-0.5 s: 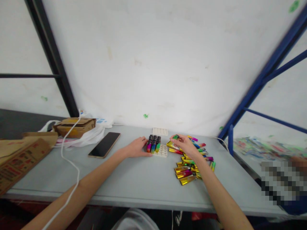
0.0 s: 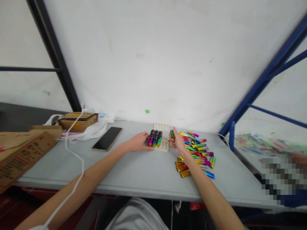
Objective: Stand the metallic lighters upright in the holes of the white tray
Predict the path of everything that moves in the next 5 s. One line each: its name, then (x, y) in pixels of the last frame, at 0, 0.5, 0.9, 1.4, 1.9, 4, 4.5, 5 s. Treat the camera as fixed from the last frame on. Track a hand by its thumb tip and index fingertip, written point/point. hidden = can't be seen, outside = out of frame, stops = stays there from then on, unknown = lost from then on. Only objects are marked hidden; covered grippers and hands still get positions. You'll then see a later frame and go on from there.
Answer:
green and gold metallic lighter: (172, 135) (172, 138) (163, 140) (161, 143) (159, 144) (155, 144) stops
gold metallic lighter: hidden hidden hidden hidden hidden (175, 132) (173, 138) (173, 138)
right hand: (172, 128)/(171, 138) (171, 131)/(171, 141) (165, 135)/(164, 138) (160, 141)/(163, 141) (159, 140)/(163, 142) (173, 128)/(173, 136) (173, 130)/(174, 140) (174, 130)/(174, 141)

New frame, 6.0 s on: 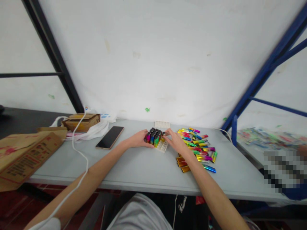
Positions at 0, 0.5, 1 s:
red and gold metallic lighter: hidden (176, 141) (178, 131)
right hand: (164, 135)/(164, 134) (174, 141)/(175, 139) (175, 129)/(176, 130)

